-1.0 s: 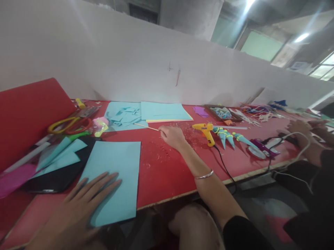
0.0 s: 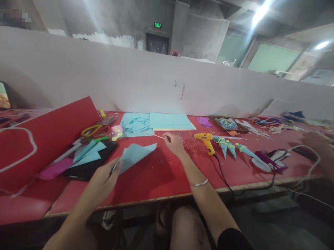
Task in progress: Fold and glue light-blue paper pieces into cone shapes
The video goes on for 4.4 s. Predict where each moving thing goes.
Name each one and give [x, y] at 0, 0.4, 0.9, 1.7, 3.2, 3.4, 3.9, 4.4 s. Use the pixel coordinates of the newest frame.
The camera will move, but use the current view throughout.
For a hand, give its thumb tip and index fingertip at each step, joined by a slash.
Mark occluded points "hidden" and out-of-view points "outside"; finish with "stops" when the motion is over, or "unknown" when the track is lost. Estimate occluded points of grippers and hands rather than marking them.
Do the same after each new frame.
light-blue paper sheet: [133, 156] [142, 146] [144, 151] [147, 152] [147, 158] stops
left hand: [126, 163]/[129, 164] [129, 143]/[133, 147] [146, 154]/[141, 162] [147, 157]/[145, 160] [147, 158]/[149, 159] [148, 159]/[149, 158] [144, 160]/[143, 162] [146, 159]/[147, 159]
right hand: [165, 137]/[161, 138] [158, 142]/[164, 133] [145, 155]/[146, 146] [146, 155]/[153, 146] [151, 158]/[152, 153] stops

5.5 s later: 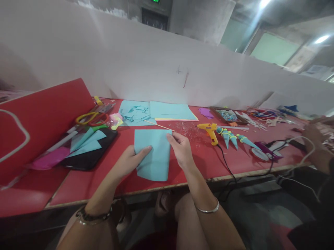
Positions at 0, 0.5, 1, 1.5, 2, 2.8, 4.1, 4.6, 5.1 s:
light-blue paper sheet: [153, 153] [153, 161] [154, 157] [152, 152] [151, 151] [147, 148] [140, 144] [152, 135] [144, 170]
left hand: [154, 147]/[153, 150] [155, 148]/[154, 153] [155, 149]/[154, 152] [152, 145]/[152, 149] [149, 143]/[149, 146] [145, 141]/[145, 144] [139, 137]/[137, 138] [142, 141]/[137, 133] [152, 149]/[154, 149]
right hand: [166, 135]/[164, 139] [172, 132]/[171, 143] [169, 135]/[171, 147] [168, 137]/[170, 149] [166, 142]/[173, 151] [161, 143]/[171, 154] [158, 148]/[164, 162] [172, 137]/[168, 141] [155, 149]/[155, 156]

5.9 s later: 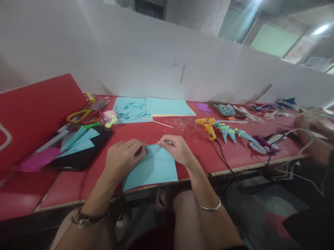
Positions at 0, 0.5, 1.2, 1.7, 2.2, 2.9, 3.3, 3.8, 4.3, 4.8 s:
light-blue paper sheet: [148, 167] [155, 162] [155, 170] [154, 173] [144, 161] [146, 177] [152, 164] [160, 142] [153, 136] [136, 140]
left hand: [140, 146]/[140, 150] [125, 144]/[126, 148] [146, 152]/[141, 160] [147, 153]/[141, 162] [132, 146]/[128, 152] [149, 149]/[147, 154] [136, 146]/[135, 151] [129, 139]/[135, 142] [146, 144]/[142, 154] [147, 150]/[144, 149]
right hand: [158, 142]/[162, 149] [169, 138]/[173, 145] [158, 147]/[155, 151] [159, 155]/[159, 158] [177, 145]/[178, 147] [151, 150]/[153, 157] [163, 139]/[165, 147] [183, 130]/[181, 137] [177, 131]/[173, 133] [143, 152]/[149, 140]

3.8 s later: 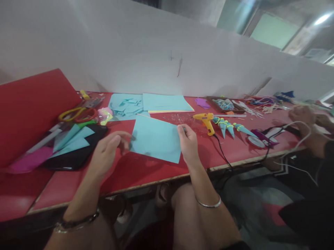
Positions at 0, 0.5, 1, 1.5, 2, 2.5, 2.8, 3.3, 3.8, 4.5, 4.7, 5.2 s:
light-blue paper sheet: [157, 139] [149, 133] [131, 138] [139, 149] [136, 146] [145, 141] [139, 147] [139, 148] [138, 147] [135, 140] [124, 148] [127, 157]
left hand: [123, 137]/[130, 140] [141, 142]/[138, 152] [143, 148]/[140, 146] [145, 153]/[143, 156] [144, 155]/[143, 156] [146, 154]/[138, 158] [145, 158]/[139, 156] [145, 159]/[144, 153] [143, 159]/[145, 148] [115, 134]/[99, 122] [111, 138]/[104, 114] [116, 126]/[112, 142]
right hand: [180, 126]/[178, 133] [174, 127]/[170, 129] [138, 149]/[145, 137] [130, 168]/[141, 153] [134, 167]/[144, 157] [143, 148]/[142, 145] [139, 156]/[139, 146] [135, 162]/[140, 146] [137, 160]/[140, 148] [153, 138]/[151, 149] [139, 151]/[133, 158] [152, 136]/[144, 143]

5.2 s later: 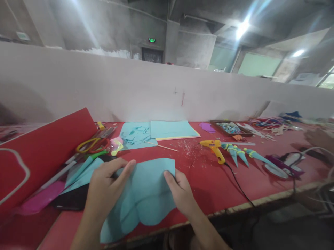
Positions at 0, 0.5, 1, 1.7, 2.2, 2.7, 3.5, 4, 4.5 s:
light-blue paper sheet: [140, 194] [145, 195] [138, 190] [152, 176] [153, 181] [152, 181] [174, 179] [175, 181] [168, 170]
light-blue paper half sheet: hidden hidden hidden hidden hidden hidden [113, 160] [132, 169] [132, 169]
left hand: [133, 161]/[127, 177] [132, 161]/[124, 177] [122, 160]/[121, 171] [119, 162]/[108, 181] [120, 163]/[108, 182] [120, 162]/[108, 182] [102, 169]/[95, 158] [169, 209]/[171, 174] [155, 184]/[165, 171]
right hand: [165, 170]/[156, 176] [167, 170]/[173, 186] [169, 168]/[175, 184] [179, 160]/[187, 175] [180, 160]/[182, 173] [178, 160]/[180, 172] [183, 163]/[181, 162] [183, 166]/[187, 153] [184, 180]/[185, 155]

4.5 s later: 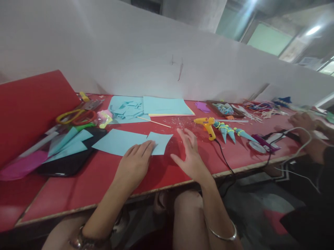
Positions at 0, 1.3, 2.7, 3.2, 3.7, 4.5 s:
light-blue paper sheet: [158, 144] [162, 161] [163, 160] stops
left hand: [145, 155]/[155, 144] [164, 168]/[158, 153] [162, 171]/[156, 149] [160, 171]/[155, 146] [160, 174]/[154, 152] [159, 177]/[163, 166]
right hand: [173, 152]/[176, 129] [160, 156]/[166, 159] [157, 151]/[162, 156] [156, 151]/[161, 155] [157, 151]/[163, 155] [158, 149]/[164, 153]

